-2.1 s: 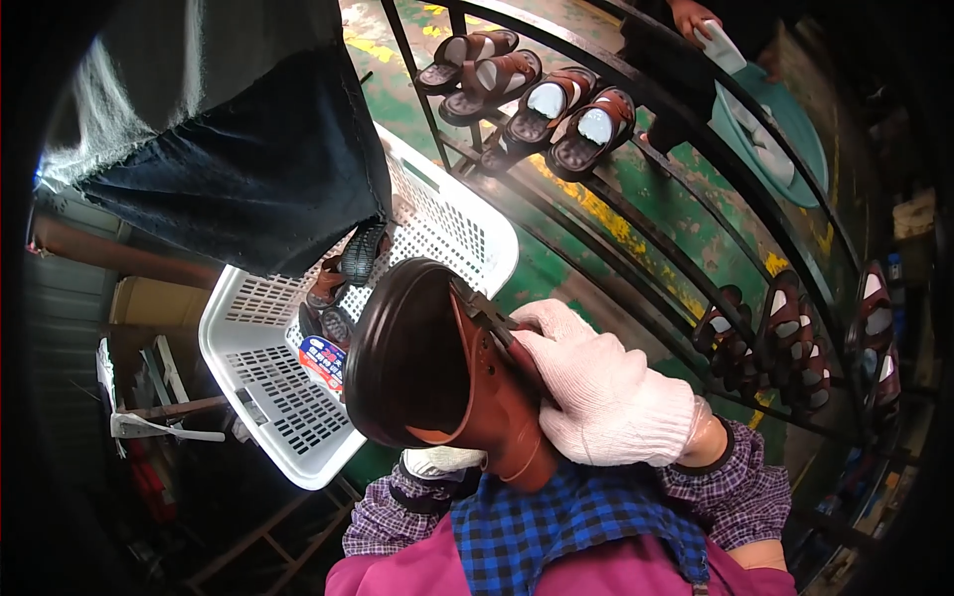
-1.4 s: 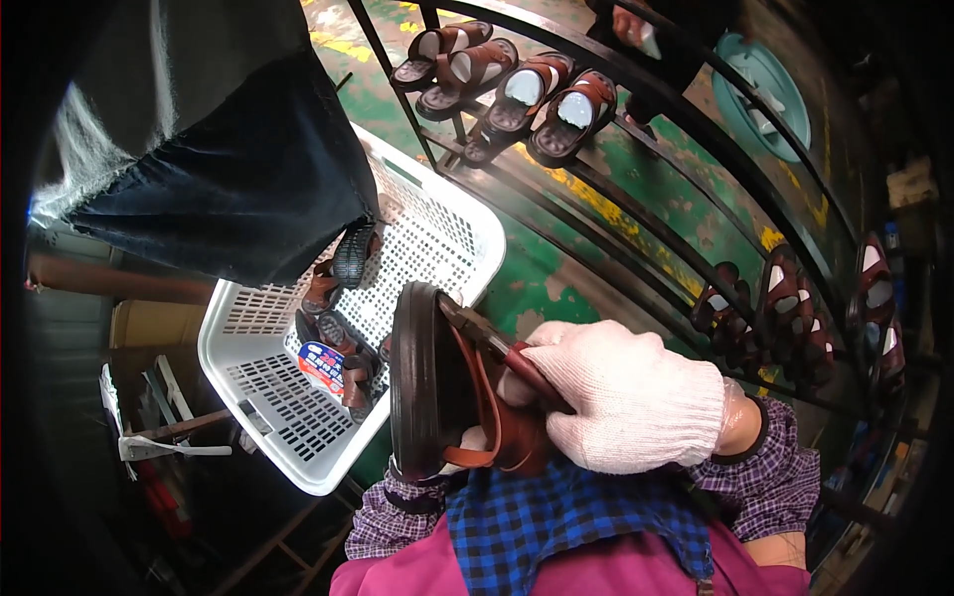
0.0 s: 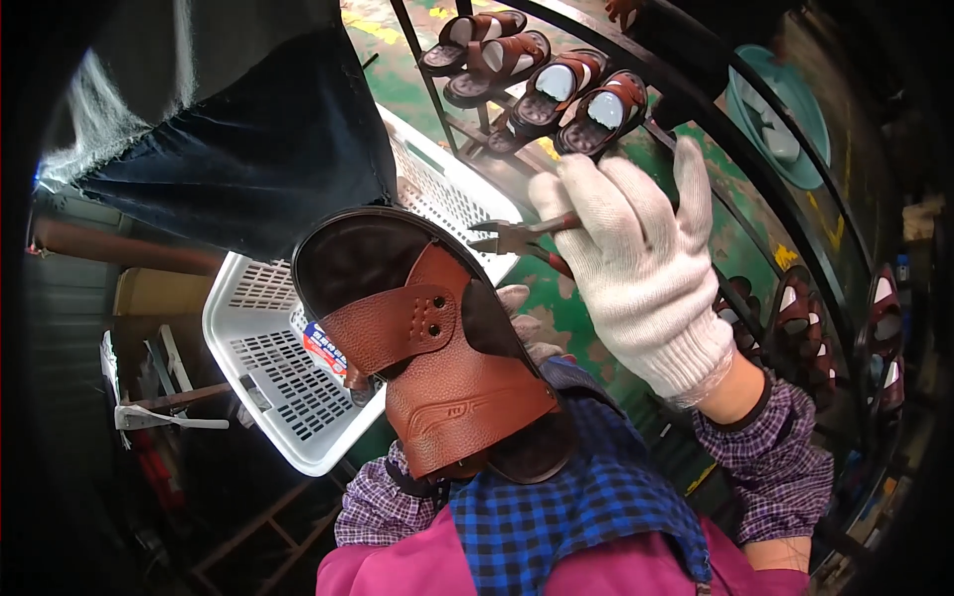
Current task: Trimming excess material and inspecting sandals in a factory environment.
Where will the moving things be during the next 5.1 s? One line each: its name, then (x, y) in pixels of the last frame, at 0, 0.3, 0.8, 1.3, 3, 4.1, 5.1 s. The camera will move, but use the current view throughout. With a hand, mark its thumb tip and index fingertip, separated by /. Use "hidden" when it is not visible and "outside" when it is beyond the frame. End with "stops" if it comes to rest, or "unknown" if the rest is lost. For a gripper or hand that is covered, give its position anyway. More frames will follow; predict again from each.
red-handled cutting pliers: (525, 238) (504, 234) (509, 238) (608, 308) hidden (583, 317) hidden
brown leather sandal: (432, 346) (438, 344) (440, 344) (448, 339) (767, 432) hidden hidden
brown leather sandal: hidden hidden hidden hidden hidden (417, 326) (634, 274)
left hand: (427, 320)/(455, 309) (469, 308)/(426, 328) (460, 308)/(534, 304) (478, 331)/(510, 291) (554, 314)/(586, 274) (405, 333)/(388, 329) (523, 354)/(512, 305)
right hand: (585, 233)/(562, 184) (546, 188)/(561, 145) (566, 260)/(565, 232) (581, 387)/(592, 303) (759, 440)/(765, 435) (574, 331)/(576, 314) (645, 313)/(610, 321)

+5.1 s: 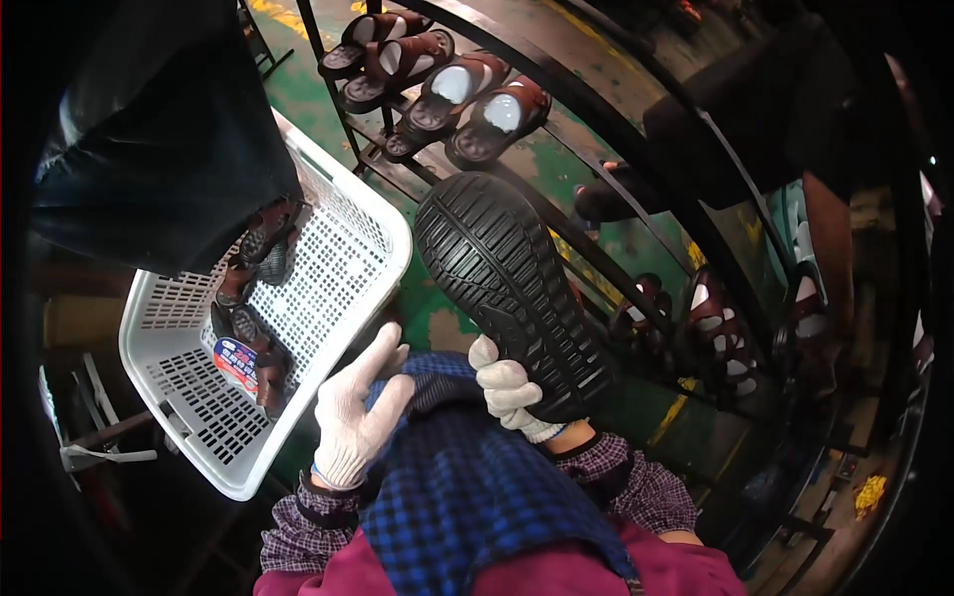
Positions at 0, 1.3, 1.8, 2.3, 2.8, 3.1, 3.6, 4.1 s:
brown leather sandal: (514, 295) (467, 309) (469, 304) (501, 329) (437, 195) hidden hidden hidden
brown leather sandal: (268, 231) (268, 231) (268, 231) (269, 226) (297, 287) (289, 274) (432, 209) (454, 203)
left hand: (404, 382)/(389, 331) (432, 298)/(444, 290) (346, 288)/(336, 270) (282, 231)/(262, 224) (283, 289)/(287, 290) (277, 281)/(284, 281) (393, 263)/(426, 266) (353, 268)/(359, 247)
right hand: (530, 333)/(487, 348) (475, 355)/(475, 331) (486, 340)/(485, 323) (496, 360)/(505, 358) (438, 215)/(446, 210) (433, 265)/(448, 250) (462, 267)/(468, 233) (474, 256)/(427, 267)

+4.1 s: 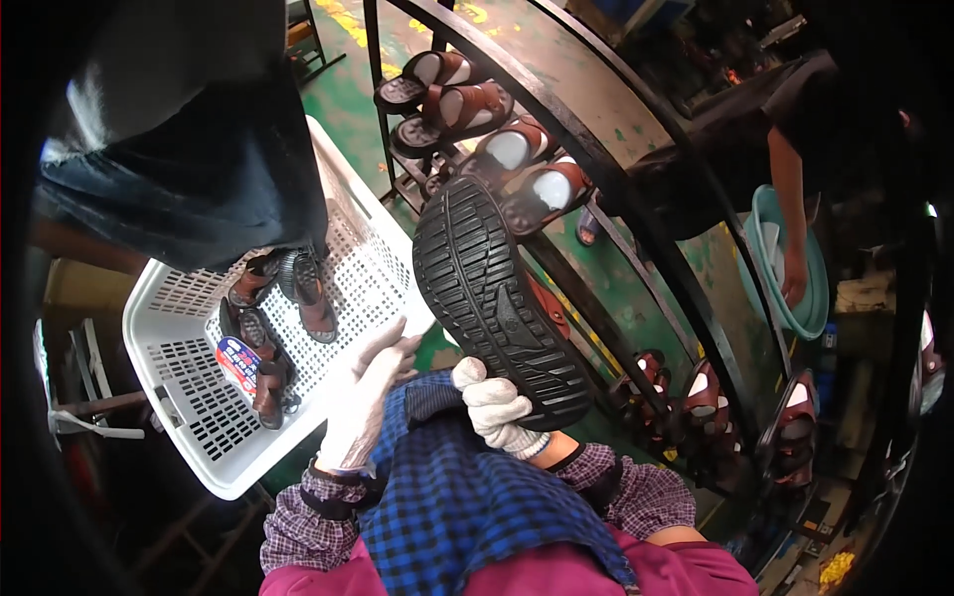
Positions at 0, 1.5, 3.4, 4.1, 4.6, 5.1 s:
red-handled cutting pliers: hidden (428, 356) hidden (499, 352) (454, 397) (473, 434)
brown leather sandal: (499, 301) (367, 341) (508, 226) (499, 240) stops
brown leather sandal: (312, 298) (312, 298) (312, 298) (301, 321) (356, 403) (391, 430)
left hand: (393, 346)/(397, 318) (370, 303)/(438, 298) (310, 345)/(296, 315) (299, 346)/(300, 346) (367, 427)/(390, 404) (354, 447)/(417, 390)
right hand: (508, 349)/(465, 358) (458, 374)/(466, 365) (519, 270)/(522, 272) (460, 360)/(485, 340) (430, 462)/(428, 402) (443, 485)/(448, 428)

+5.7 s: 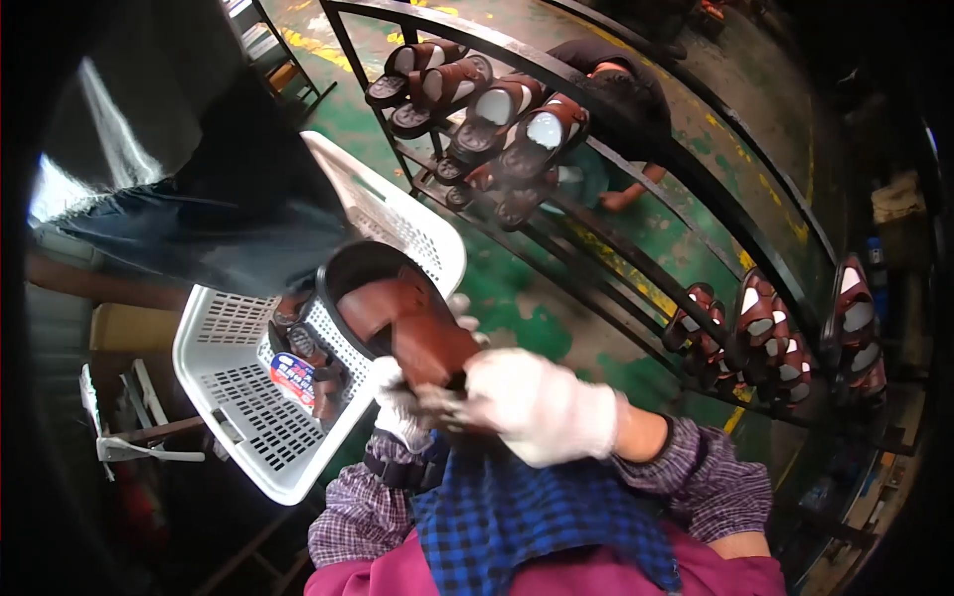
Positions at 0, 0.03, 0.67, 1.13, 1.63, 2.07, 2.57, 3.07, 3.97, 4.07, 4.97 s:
red-handled cutting pliers: (444, 405) (461, 442) (496, 308) (486, 305) (483, 338) (564, 326) hidden hidden hidden hidden hidden
brown leather sandal: (405, 328) (401, 330) (426, 342) (418, 342) (421, 346) (431, 340) (535, 295) (520, 316) (538, 326) (532, 324) hidden
brown leather sandal: (337, 282) (337, 282) (337, 282) (337, 282) (337, 282) (337, 282) (337, 282) (337, 282) (337, 282) (337, 282) (351, 313)
left hand: (407, 375)/(432, 340) (404, 371)/(437, 329) (405, 331)/(447, 315) (389, 355)/(407, 345) (507, 346)/(533, 330) (403, 331)/(469, 296) (548, 385)/(470, 261) (513, 339)/(503, 288) (517, 334)/(524, 334) (517, 352)/(511, 354) (362, 295)/(344, 280)
right hand: (476, 429)/(438, 414) (487, 448)/(448, 437) (525, 341)/(523, 317) (512, 323)/(520, 316) (500, 354)/(502, 344) (543, 393)/(528, 341) (551, 344)/(497, 370) (539, 374)/(518, 352) (553, 360)/(550, 340) (547, 347)/(545, 332) (617, 407)/(615, 396)

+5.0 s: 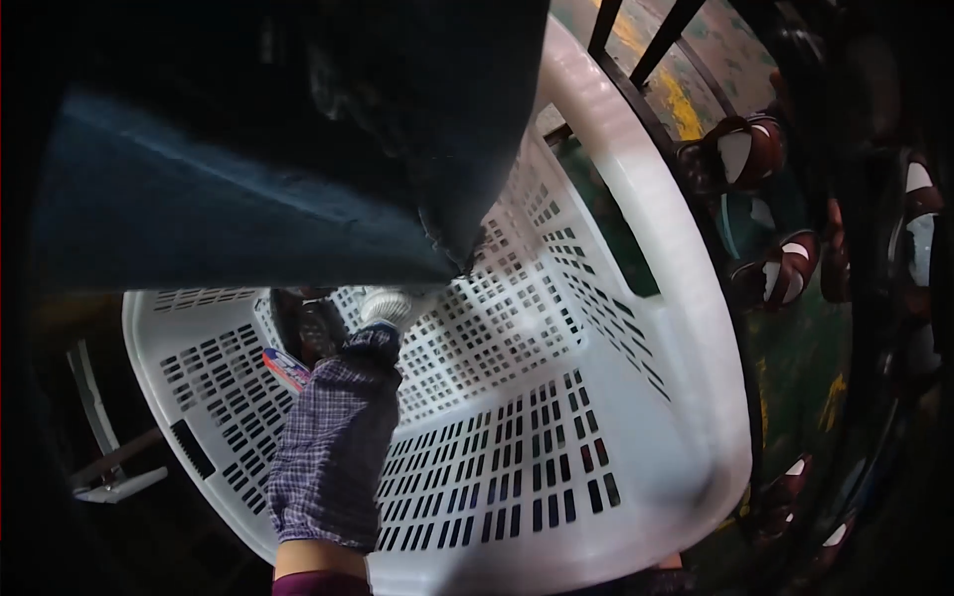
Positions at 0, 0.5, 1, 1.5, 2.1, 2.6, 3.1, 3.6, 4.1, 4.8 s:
red-handled cutting pliers: hidden (707, 552) outside outside hidden hidden hidden hidden hidden hidden
brown leather sandal: (399, 385) (423, 489) hidden outside hidden hidden hidden hidden hidden hidden
left hand: (425, 295)/(399, 252) (365, 512)/(403, 475) unknown
right hand: (667, 530)/(670, 513) (664, 565)/(693, 523) unknown

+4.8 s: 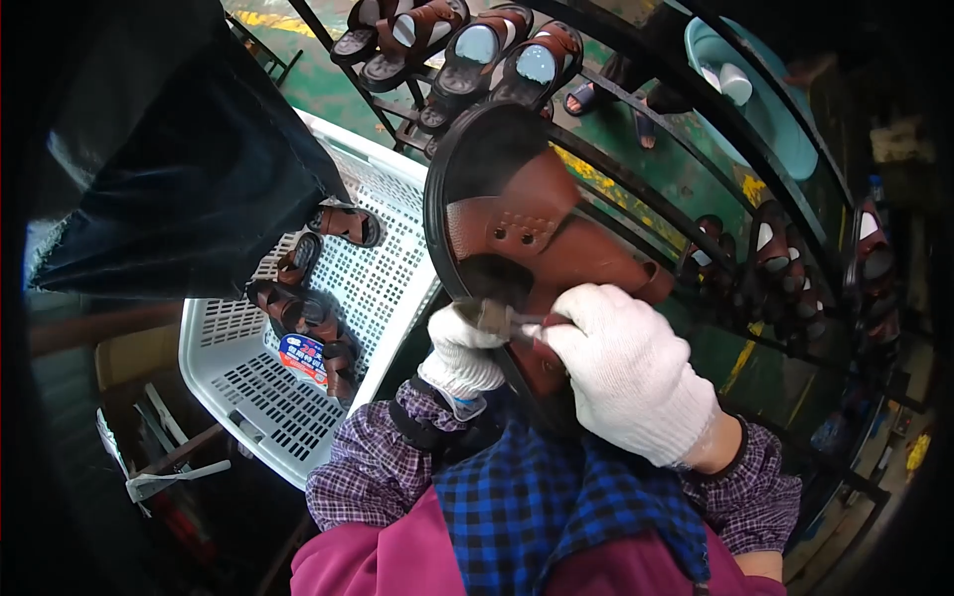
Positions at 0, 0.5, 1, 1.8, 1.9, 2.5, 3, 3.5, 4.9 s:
red-handled cutting pliers: (510, 322) (527, 310) (520, 310) (532, 242) (535, 232) (526, 247) (509, 353) hidden (513, 156)
brown leather sandal: (529, 253) (527, 240) (518, 247) (525, 272) (524, 270) (530, 270) (521, 260) (593, 243) (477, 152)
left hand: (486, 345)/(500, 312) (501, 338)/(523, 282) (491, 351)/(530, 281) (492, 246)/(502, 216) (493, 248)/(496, 219) (507, 264)/(510, 242) (490, 251)/(492, 238) (426, 189)/(509, 207) (332, 316)/(349, 329)
right hand: (548, 353)/(555, 339) (550, 348)/(561, 328) (549, 349)/(552, 337) (562, 286)/(550, 257) (576, 283)/(566, 250) (567, 301)/(581, 282) (556, 345)/(544, 314) (611, 286)/(566, 312) (487, 175)/(497, 163)

